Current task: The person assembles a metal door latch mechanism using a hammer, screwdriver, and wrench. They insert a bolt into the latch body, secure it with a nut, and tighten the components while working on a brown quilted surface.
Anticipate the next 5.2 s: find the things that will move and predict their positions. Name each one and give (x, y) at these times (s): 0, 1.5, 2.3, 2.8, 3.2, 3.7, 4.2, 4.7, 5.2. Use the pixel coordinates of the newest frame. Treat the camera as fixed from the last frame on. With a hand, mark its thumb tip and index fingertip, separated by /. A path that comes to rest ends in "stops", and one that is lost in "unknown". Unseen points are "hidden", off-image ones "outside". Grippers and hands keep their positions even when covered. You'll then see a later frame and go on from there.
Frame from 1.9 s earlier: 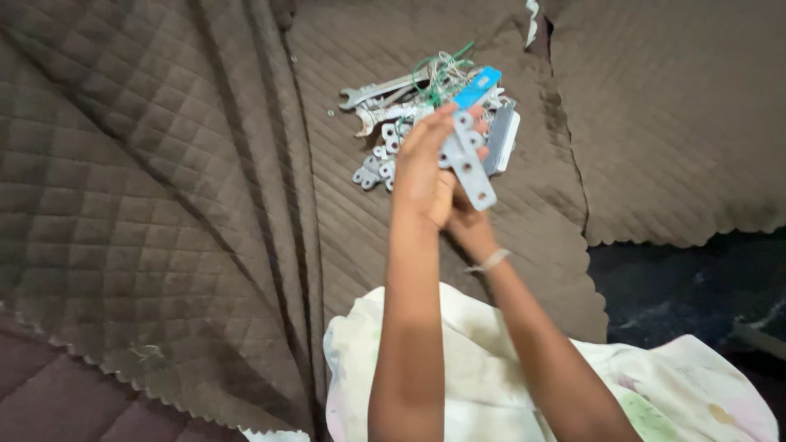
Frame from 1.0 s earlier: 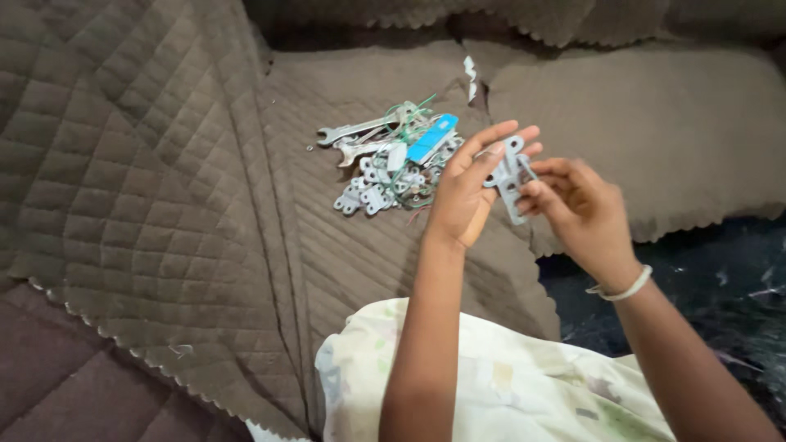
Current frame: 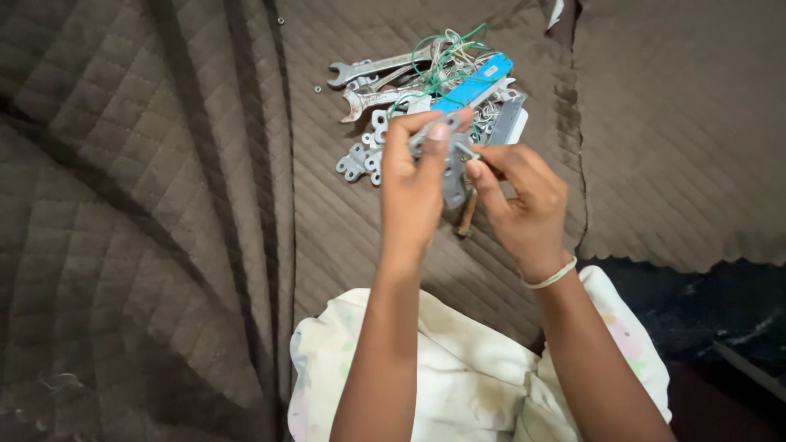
grey metal latch plate with holes: (451, 162) (466, 171) (465, 170) (436, 154) (436, 161) (468, 168) (477, 152) (482, 137) (478, 143)
large rusty hex bolt: (468, 214) (468, 214) (468, 214) (468, 214) (467, 220) (579, 174) (661, 202) (590, 168) (576, 188)
small silver hex bolt: (467, 151) (480, 157) (477, 155) (443, 132) (452, 132) (462, 132) (471, 132) (478, 117) (473, 121)
left hand: (439, 125)/(442, 116) (460, 140)/(465, 125) (453, 134)/(460, 119) (425, 127)/(411, 103) (434, 132)/(435, 120) (462, 138)/(447, 123) (456, 140)/(454, 134) (457, 133)/(443, 124) (457, 131)/(448, 124)
right hand: (472, 163)/(477, 150) (481, 174)/(485, 162) (482, 170)/(500, 145) (489, 215)/(477, 186) (462, 221)/(465, 208) (547, 182)/(563, 160) (604, 194)/(637, 168) (546, 174)/(561, 162) (556, 198)/(571, 177)

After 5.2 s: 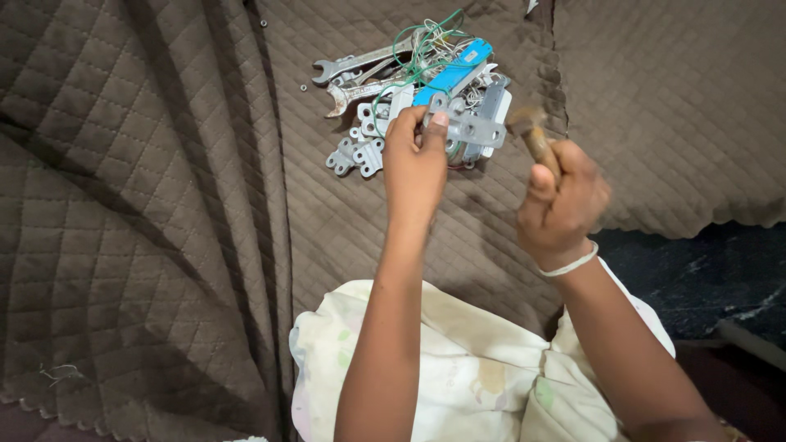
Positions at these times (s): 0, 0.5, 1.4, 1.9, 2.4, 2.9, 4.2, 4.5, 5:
grey metal latch plate with holes: (464, 126) (462, 113) (463, 125) (453, 140) (452, 130) (426, 134) (451, 134) (455, 139) (464, 143)
large rusty hex bolt: (538, 144) (526, 139) (495, 129) (505, 146) (465, 189) (465, 196) (612, 206) (576, 158) (574, 198)
small silver hex bolt: (458, 106) (461, 95) hidden hidden (440, 106) (420, 109) (462, 119) stops
left hand: (442, 115)/(434, 110) (441, 117)/(433, 105) (451, 120)/(442, 110) (438, 120)/(432, 115) (405, 110)/(419, 99) (391, 114)/(394, 107) (425, 109)/(422, 103) (427, 107)/(429, 108) (432, 108)/(439, 104)
right hand: (537, 170)/(553, 150) (503, 154)/(527, 163) (495, 154)/(516, 162) (501, 155)/(518, 169) (478, 181)/(488, 194) (468, 201)/(483, 200) (522, 182)/(534, 183) (545, 176)/(559, 177) (507, 176)/(531, 194)

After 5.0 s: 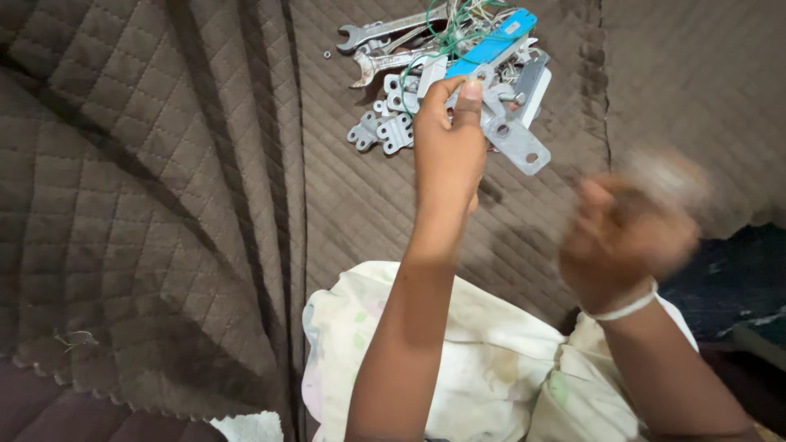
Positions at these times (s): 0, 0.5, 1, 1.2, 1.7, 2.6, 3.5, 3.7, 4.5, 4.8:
grey metal latch plate with holes: (502, 123) (493, 120) (496, 122) (499, 122) (498, 125) (496, 123) (547, 131) (543, 135) (500, 102) (508, 103)
large rusty hex bolt: (657, 190) (541, 132) (592, 155) (589, 154) (552, 128) (592, 152) (598, 152) (596, 156) (569, 147) (652, 173)
small silver hex bolt: (505, 93) (503, 97) (504, 95) (510, 98) (510, 101) (509, 100) (564, 107) (561, 112) (496, 74) (506, 75)
left hand: (472, 82)/(479, 78) (466, 78)/(470, 77) (473, 75)/(472, 70) (481, 75)/(485, 72) (480, 79)/(483, 74) (479, 77)/(476, 73) (540, 92)/(544, 87) (544, 91)/(544, 82) (460, 71)/(474, 63) (470, 71)/(482, 61)
right hand: (549, 162)/(573, 183) (535, 162)/(560, 169) (560, 167)/(577, 163) (552, 164)/(574, 181) (540, 155)/(562, 170) (558, 168)/(575, 151) (572, 163)/(602, 162) (575, 165)/(605, 162) (540, 165)/(554, 155) (598, 177)/(619, 156)

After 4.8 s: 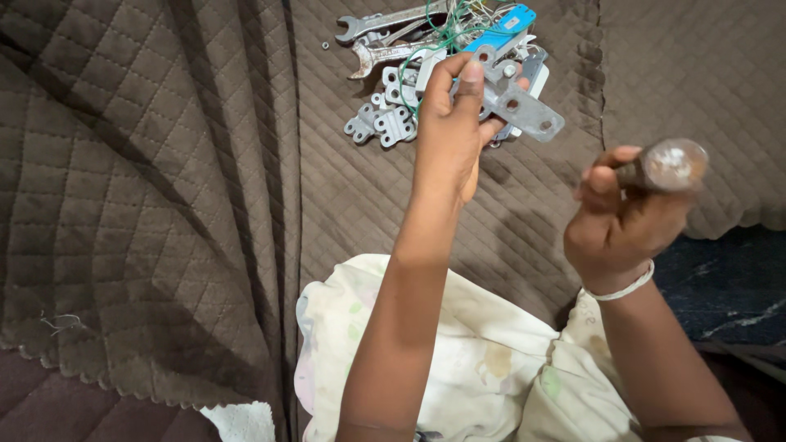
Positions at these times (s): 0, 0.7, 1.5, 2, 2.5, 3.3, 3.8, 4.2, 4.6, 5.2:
grey metal latch plate with holes: (510, 98) (512, 105) (507, 107) (510, 104) (506, 107) (515, 114) (528, 110) (540, 113) (541, 118) (453, 86)
large rusty hex bolt: (653, 171) (614, 107) (555, 118) (554, 124) (586, 135) (582, 118) (563, 112) (582, 104) (637, 136) (575, 128)
small silver hex bolt: (508, 70) (521, 93) (514, 84) (517, 81) (512, 83) (519, 87) (533, 81) (542, 85) (551, 91) (450, 52)
left hand: (473, 64)/(484, 55) (490, 67)/(492, 57) (480, 71)/(489, 65) (486, 66)/(497, 58) (485, 61)/(485, 51) (493, 63)/(492, 69) (504, 65)/(500, 76) (508, 59)/(508, 74) (519, 66)/(517, 74) (394, 44)/(428, 48)
right hand: (600, 174)/(620, 153) (602, 141)/(611, 126) (543, 144)/(561, 133) (547, 150)/(568, 136) (569, 151)/(585, 143) (566, 137)/(588, 130) (562, 137)/(582, 114) (578, 141)/(607, 104) (633, 166)/(684, 112) (591, 118)/(589, 124)

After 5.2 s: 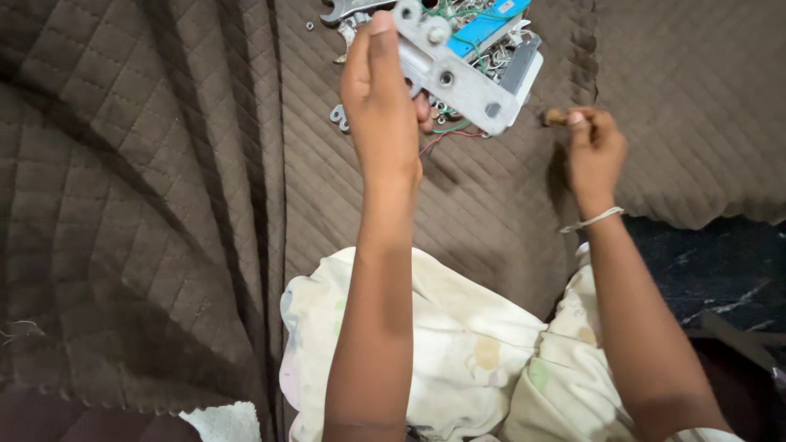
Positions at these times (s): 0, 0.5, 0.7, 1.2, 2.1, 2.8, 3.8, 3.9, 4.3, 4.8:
grey metal latch plate with holes: (440, 71) (377, 66) (380, 60) (386, 58) (500, 93) (542, 101) (531, 102) (535, 103) (544, 106) (556, 106)
large rusty hex bolt: (565, 118) (583, 113) (580, 112) (590, 113) (590, 113) hidden hidden hidden hidden hidden
small silver hex bolt: (436, 34) (351, 34) (351, 29) (358, 29) (504, 57) (545, 68) (545, 67) (545, 66) (550, 66) (563, 76)
small silver round-head screw: hidden hidden (486, 131) (486, 131) hidden hidden (573, 84) (575, 82) (583, 81) (592, 73)
left hand: (377, 25)/(413, 31) (300, 51)/(344, 61) (295, 49)/(344, 54) (306, 46)/(352, 50) (455, 43)/(477, 64) (536, 56)/(532, 73) (512, 63)/(545, 96) (516, 60)/(552, 97) (525, 55)/(557, 86) (551, 71)/(546, 38)
right hand: (580, 108)/(578, 113) (588, 114)/(603, 112) (587, 117)/(602, 101) (486, 141)/(507, 125) (506, 137)/(507, 129) (563, 80)/(562, 71) (599, 95)/(587, 87) (599, 93)/(586, 83) (605, 85)/(600, 70) (590, 87)/(596, 57)

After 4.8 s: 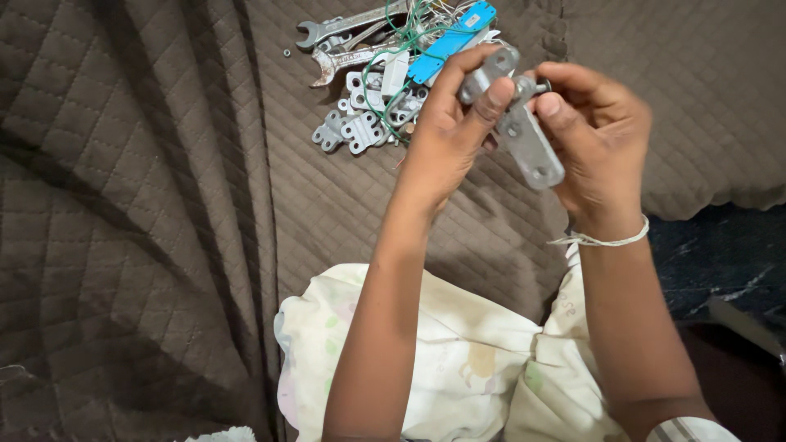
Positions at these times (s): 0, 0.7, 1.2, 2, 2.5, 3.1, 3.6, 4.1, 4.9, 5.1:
grey metal latch plate with holes: (516, 119) (512, 110) (486, 113) (489, 114) (487, 115) (489, 116) (483, 118) (487, 114) (499, 122) (482, 115)
large rusty hex bolt: hidden hidden hidden hidden (488, 131) (577, 118) (597, 148) (567, 99) hidden hidden
small silver round-head screw: (542, 87) (520, 94) (470, 101) (475, 94) (475, 94) (473, 91) (470, 100) (472, 95) hidden hidden
left hand: (504, 88)/(501, 55) (487, 87)/(520, 45) (444, 79)/(490, 52) (458, 72)/(503, 59) (447, 66)/(492, 50) (444, 66)/(497, 52) (437, 66)/(491, 47) (438, 61)/(506, 54) (473, 63)/(534, 86) (452, 59)/(510, 69)
right hand: (545, 98)/(548, 69) (510, 107)/(531, 81) (535, 98)/(557, 72) (561, 110)/(556, 131) (510, 146)/(508, 137) (564, 150)/(580, 139) (591, 188)/(607, 150) (580, 133)/(586, 117) (544, 110)/(532, 102) (536, 108)/(527, 101)

